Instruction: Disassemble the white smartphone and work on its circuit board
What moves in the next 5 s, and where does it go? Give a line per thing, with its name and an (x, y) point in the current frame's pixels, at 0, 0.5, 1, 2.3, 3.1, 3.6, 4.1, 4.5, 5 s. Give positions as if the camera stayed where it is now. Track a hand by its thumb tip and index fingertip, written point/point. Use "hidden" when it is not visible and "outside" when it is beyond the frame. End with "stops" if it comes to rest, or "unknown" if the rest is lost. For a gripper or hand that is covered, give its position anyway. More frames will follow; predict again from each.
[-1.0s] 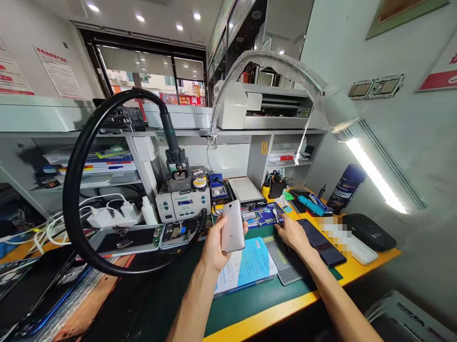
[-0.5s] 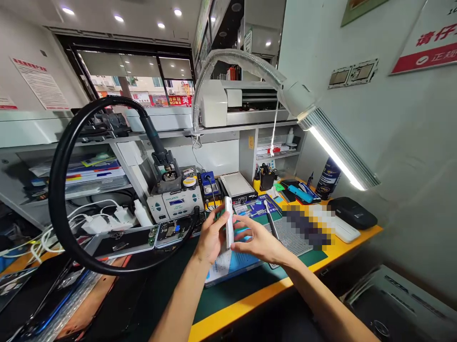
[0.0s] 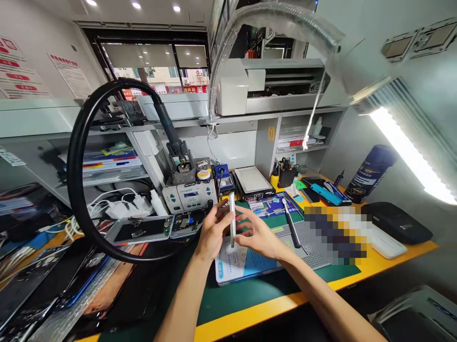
white smartphone: (232, 219) (233, 217) (236, 214) (231, 217) (227, 215) (221, 211) (224, 211) (228, 215) (227, 215)
white phone back cover: (233, 219) (234, 217) (237, 214) (232, 217) (227, 214) (222, 210) (224, 210) (228, 213) (227, 213)
toothbrush-style cleaning brush: (291, 224) (291, 224) (291, 224) (291, 224) (292, 224) (260, 225) (273, 220) stops
metal scalpel pry tool: hidden hidden hidden hidden hidden hidden (265, 194) (297, 231) (290, 234)
left hand: (234, 212)/(229, 200) (235, 215)/(231, 201) (239, 217)/(235, 200) (232, 212)/(231, 202) (230, 215)/(230, 204) (220, 209)/(223, 202) (225, 213)/(225, 206) (235, 219)/(227, 206) (235, 218)/(226, 206)
right hand: (238, 241)/(234, 208) (238, 240)/(232, 211) (241, 240)/(232, 213) (239, 241)/(230, 211) (284, 212)/(288, 210) (271, 219)/(268, 213) (265, 199)/(266, 194) (276, 225)/(284, 222) (270, 230)/(274, 225)

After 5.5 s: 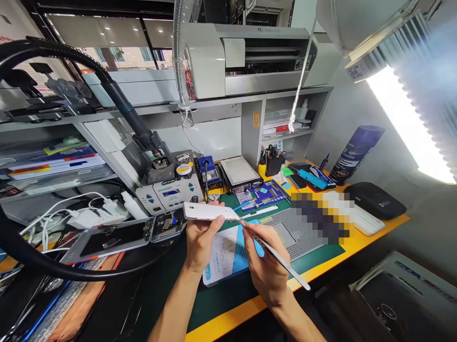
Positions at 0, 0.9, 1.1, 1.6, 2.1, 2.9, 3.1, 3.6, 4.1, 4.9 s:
white smartphone: (211, 213) (210, 213) (210, 214) (211, 216) (210, 218) (215, 214) (218, 216) (221, 217) stops
white phone back cover: (211, 211) (210, 211) (210, 212) (211, 213) (210, 215) (215, 213) (217, 213) (221, 215) stops
metal scalpel pry tool: (275, 255) (277, 248) (271, 261) (265, 271) (271, 267) (281, 270) (285, 264) (280, 272) (270, 268) (266, 279)
left hand: (221, 216)/(208, 204) (221, 218)/(208, 202) (223, 218)/(210, 204) (222, 217)/(208, 206) (225, 219)/(210, 205) (222, 216)/(211, 205) (226, 221)/(214, 204) (231, 223)/(217, 206) (229, 220)/(218, 205) (224, 221)/(219, 207)
right hand: (247, 237)/(247, 229) (248, 235)/(245, 225) (247, 236)/(242, 229) (247, 240)/(241, 232) (249, 238)/(244, 232) (251, 241)/(248, 235) (249, 242)/(247, 235) (249, 243)/(244, 238) (244, 241)/(240, 236) (240, 245)/(235, 239)

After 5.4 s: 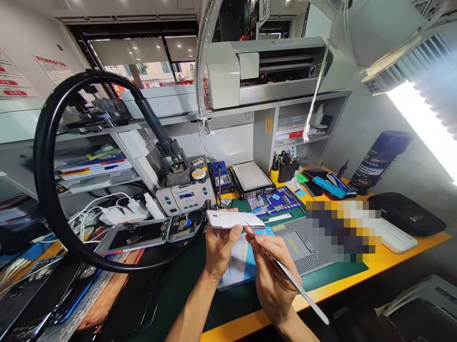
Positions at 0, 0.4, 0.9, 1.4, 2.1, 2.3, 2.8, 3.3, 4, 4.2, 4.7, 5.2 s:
white smartphone: (234, 221) (233, 221) (234, 223) (236, 224) (234, 220) (234, 219) (232, 219) (227, 219) (221, 219) (222, 219) (219, 220) (216, 219)
white phone back cover: (234, 219) (233, 218) (234, 220) (236, 221) (234, 217) (234, 216) (232, 217) (227, 216) (221, 216) (222, 216) (219, 217) (216, 216)
metal scalpel pry tool: (288, 276) (274, 289) (290, 284) (286, 283) (275, 276) (286, 261) (282, 268) (263, 269) (267, 275) (265, 275) (256, 278) (250, 280)
left hand: (238, 226)/(231, 209) (231, 223)/(225, 208) (225, 222)/(219, 206) (228, 225)/(221, 207) (232, 221)/(223, 210) (234, 222)/(223, 208) (237, 228)/(220, 207) (236, 227)/(216, 212) (235, 227)/(212, 210) (236, 228)/(212, 210) (234, 227)/(209, 213) (232, 225)/(205, 214)
right hand: (254, 250)/(255, 243) (249, 252)/(245, 246) (255, 255)/(253, 249) (253, 253)/(248, 246) (246, 244)/(244, 237) (251, 241)/(249, 234) (248, 245)/(245, 238) (238, 244)/(233, 239) (240, 249)/(234, 243) (238, 249)/(233, 241) (234, 249)/(228, 244) (227, 250)/(225, 242)

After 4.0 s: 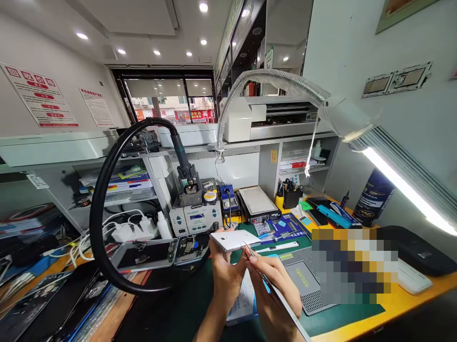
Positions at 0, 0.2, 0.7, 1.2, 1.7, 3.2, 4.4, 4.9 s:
white smartphone: (233, 241) (234, 241) (231, 242) (228, 241) (236, 242) (233, 242) (235, 255) (238, 252)
white phone back cover: (233, 238) (234, 239) (231, 239) (228, 239) (236, 239) (233, 237) (199, 223) (162, 265)
metal scalpel pry tool: (281, 298) (279, 299) (270, 302) (264, 305) (285, 304) (296, 301) hidden hidden
left hand: (247, 250)/(224, 232) (247, 251)/(224, 231) (245, 250)/(221, 235) (243, 249)/(218, 235) (248, 253)/(225, 229) (236, 242)/(222, 227) (225, 234)/(240, 238) unknown
right hand: (253, 272)/(249, 263) (251, 272)/(248, 261) (246, 272)/(243, 265) (240, 273)/(240, 263) (251, 271)/(247, 265) (262, 272)/(260, 261) (210, 222)/(222, 235) (175, 265)/(177, 257)

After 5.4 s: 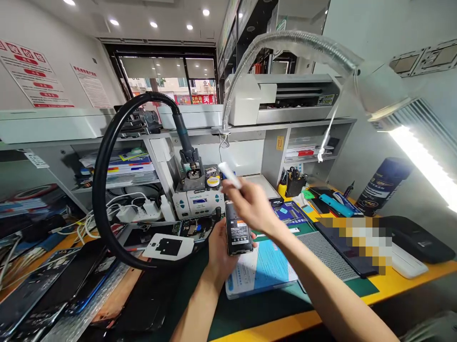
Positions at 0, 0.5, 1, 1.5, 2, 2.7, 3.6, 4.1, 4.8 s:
white smartphone: (243, 232) (246, 230) (250, 230) (247, 229) (244, 227) (243, 227) (244, 214) (254, 227) (269, 235)
metal scalpel pry tool: (231, 177) (291, 197) (294, 206) (288, 211) (287, 212) (284, 215) (283, 216) (287, 221) (291, 215)
right hand: (226, 186)/(225, 197) (278, 197)/(279, 212) (287, 196)/(285, 216) (286, 197)/(280, 216) (281, 198)/(278, 218) (277, 201)/(275, 221) (274, 203)/(275, 224) (273, 208)/(286, 230) (276, 227)/(271, 231)

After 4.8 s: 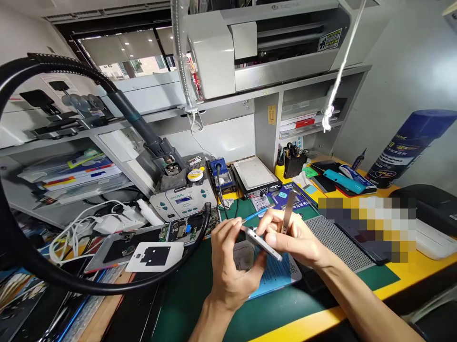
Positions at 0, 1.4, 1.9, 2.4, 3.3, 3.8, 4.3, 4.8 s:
white smartphone: (260, 242) (251, 243) (251, 244) (249, 242) (260, 247) (255, 251) (247, 266) (249, 273)
metal scalpel pry tool: (287, 215) hidden hidden (298, 292) (351, 308) (372, 309) outside outside
left hand: (259, 248)/(241, 224) (257, 247)/(236, 227) (256, 247)/(236, 226) (255, 247)/(236, 228) (257, 256)/(246, 225) (252, 266)/(254, 228) (245, 269)/(269, 261) (249, 272)/(274, 270)

